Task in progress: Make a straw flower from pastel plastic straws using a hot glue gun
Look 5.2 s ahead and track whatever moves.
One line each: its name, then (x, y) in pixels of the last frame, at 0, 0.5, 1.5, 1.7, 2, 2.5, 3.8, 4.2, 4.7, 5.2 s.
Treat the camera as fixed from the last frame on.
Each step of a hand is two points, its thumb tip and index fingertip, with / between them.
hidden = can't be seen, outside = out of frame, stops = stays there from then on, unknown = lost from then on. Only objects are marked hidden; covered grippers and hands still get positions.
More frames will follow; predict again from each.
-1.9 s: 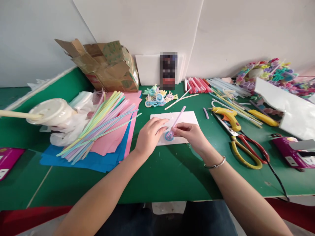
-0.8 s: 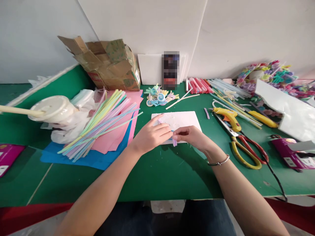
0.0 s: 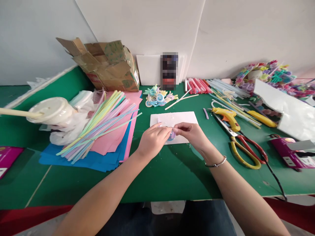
left hand: (170, 132)/(172, 132) (171, 131)/(176, 127) (170, 130)/(175, 124) (170, 130)/(176, 124) (170, 131)/(176, 124) (170, 130)/(176, 124) (169, 127)/(174, 124) (172, 130)/(173, 131) (174, 130)/(170, 131) (173, 130)/(171, 130)
right hand: (172, 129)/(172, 132) (175, 124)/(175, 127) (175, 123)/(176, 126) (176, 122)/(176, 126) (175, 122)/(176, 126) (175, 123)/(176, 125) (176, 123)/(176, 126) (178, 122)/(178, 124) (174, 125)/(174, 127) (172, 127)/(173, 128)

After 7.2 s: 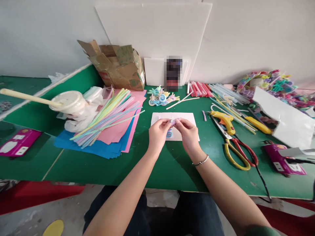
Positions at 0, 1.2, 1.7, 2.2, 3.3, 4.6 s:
long lilac plastic straw: (173, 122) (177, 122) (175, 122) (174, 121) (176, 126) (157, 115)
red and yellow scissors: (230, 140) (230, 139) (240, 149) (212, 159) (199, 160) (220, 141)
left hand: (172, 120)/(171, 121) (174, 121)/(174, 124) (172, 121)/(172, 123) (173, 120)/(172, 122) (174, 125)/(174, 127) (156, 113)/(155, 117)
right hand: (176, 120)/(176, 120) (233, 151)/(237, 147) (227, 150)/(229, 156) (212, 167)/(207, 170) (191, 163)/(204, 172) (217, 146)/(230, 149)

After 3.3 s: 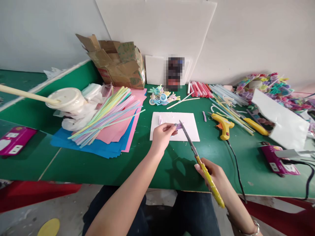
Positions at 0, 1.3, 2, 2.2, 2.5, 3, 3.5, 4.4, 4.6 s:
long lilac plastic straw: (178, 127) (159, 115) (174, 124) stops
short lilac straw piece: (159, 120) (158, 121) hidden hidden hidden (170, 123) (167, 122) (160, 120) (160, 120)
red and yellow scissors: (199, 161) (220, 142) stops
left hand: (176, 125)/(176, 127) (158, 113)/(157, 117) (171, 122)/(171, 124) (171, 124)/(172, 125) (171, 124)/(173, 126) (173, 124)/(173, 127) (170, 124)/(169, 126) (160, 124)/(159, 123) (159, 123)/(159, 123)
right hand: (192, 163)/(204, 173) (217, 146)/(229, 150) (177, 120)/(171, 126) (175, 123)/(172, 124) (174, 123)/(172, 125) (175, 121)/(174, 123) (173, 123)/(171, 121) (175, 124)/(175, 123) (175, 124)/(175, 123)

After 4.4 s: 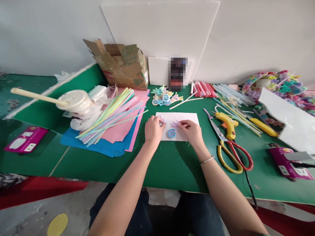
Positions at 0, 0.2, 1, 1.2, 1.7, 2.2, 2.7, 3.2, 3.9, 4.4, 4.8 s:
left hand: (163, 124)/(162, 123) (162, 124)/(162, 123) (171, 133)/(172, 129) (172, 135)/(173, 131) (170, 137)/(172, 132) (170, 136)/(174, 130) (170, 136)/(173, 131) (169, 132)/(173, 129) (170, 131)/(172, 128) (174, 133)/(175, 130) (170, 130)/(172, 127)
right hand: (178, 124)/(178, 123) (178, 125)/(178, 123) (181, 130)/(181, 131) (176, 135)/(177, 136) (175, 137)/(176, 137) (176, 135)/(175, 135) (174, 134)/(175, 135) (175, 135)/(175, 133) (175, 132)/(176, 131) (176, 127)/(173, 129) (177, 129)/(175, 126)

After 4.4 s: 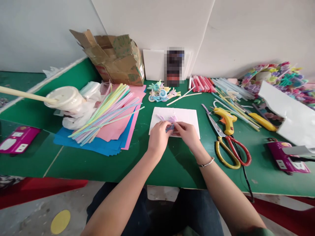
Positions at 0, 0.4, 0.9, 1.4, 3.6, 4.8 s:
yellow hot glue gun: (226, 117) (226, 117) (226, 117) (226, 117) hidden (256, 131)
left hand: (171, 130)/(172, 127) (166, 127)/(169, 123) (166, 138)/(171, 130) (167, 141)/(171, 132) (172, 147)/(173, 136) (172, 147)/(173, 136)

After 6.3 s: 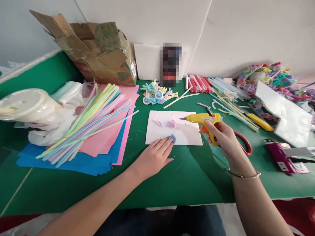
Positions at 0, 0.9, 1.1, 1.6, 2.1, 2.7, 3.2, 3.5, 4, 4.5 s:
yellow hot glue gun: (207, 123) (235, 137) (253, 140) (268, 152) (267, 147) (220, 112) (198, 123) (201, 121) (200, 121) (205, 120)
left hand: (173, 158)/(174, 144) (174, 159)/(174, 144) (174, 159)/(174, 144) (174, 158)/(174, 144) (174, 158)/(174, 144) (173, 159)/(174, 144) (172, 154)/(177, 142) (159, 140)/(161, 126) (157, 144)/(150, 116) (165, 149)/(171, 139)
right hand: (205, 121)/(206, 125) (241, 136)/(233, 146) (262, 140)/(248, 147) (251, 163)/(260, 154) (270, 158)/(273, 156) (216, 123)/(227, 125) (195, 126)/(206, 132) (199, 127)/(207, 131) stops

